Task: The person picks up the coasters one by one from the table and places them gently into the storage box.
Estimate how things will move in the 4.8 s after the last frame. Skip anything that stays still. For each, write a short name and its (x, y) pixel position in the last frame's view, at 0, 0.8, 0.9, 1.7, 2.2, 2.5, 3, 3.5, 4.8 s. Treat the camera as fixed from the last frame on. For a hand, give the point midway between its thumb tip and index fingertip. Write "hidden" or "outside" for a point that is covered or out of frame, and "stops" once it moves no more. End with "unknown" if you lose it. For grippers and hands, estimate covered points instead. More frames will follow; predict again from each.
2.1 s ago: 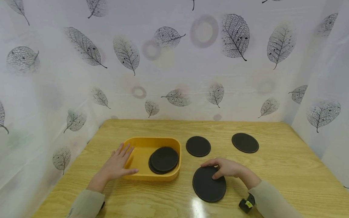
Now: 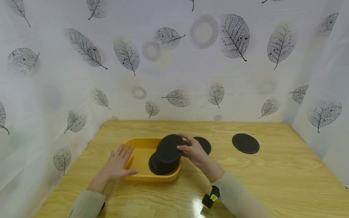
black round coaster: (170, 149) (165, 149) (165, 149) (165, 161) stops
right hand: (178, 141) (171, 140) (171, 140) (176, 139) (188, 141) (196, 141) (213, 135) (232, 128) (247, 137)

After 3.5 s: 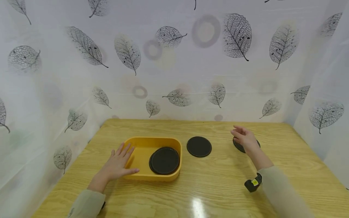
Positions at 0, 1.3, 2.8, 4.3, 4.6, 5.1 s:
black round coaster: (246, 144) (246, 143) (245, 150) (234, 147) (221, 148) (196, 147)
right hand: (233, 128) (248, 137) (250, 144) (242, 143) (230, 143) (205, 141)

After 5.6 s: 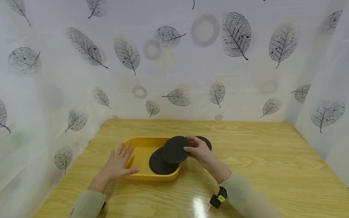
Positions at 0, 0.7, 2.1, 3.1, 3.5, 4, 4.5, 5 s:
black round coaster: (177, 150) (163, 156) (161, 162) stops
right hand: (185, 142) (174, 143) (202, 133) (200, 141) (200, 144) (202, 144) (210, 142) (214, 141)

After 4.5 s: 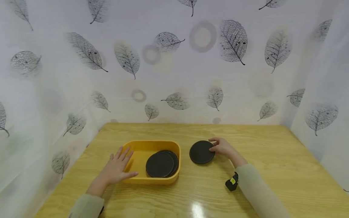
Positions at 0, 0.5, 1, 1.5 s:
black round coaster: (202, 152) (204, 152) (190, 147) hidden
right hand: (208, 145) (213, 144) (200, 141) unknown

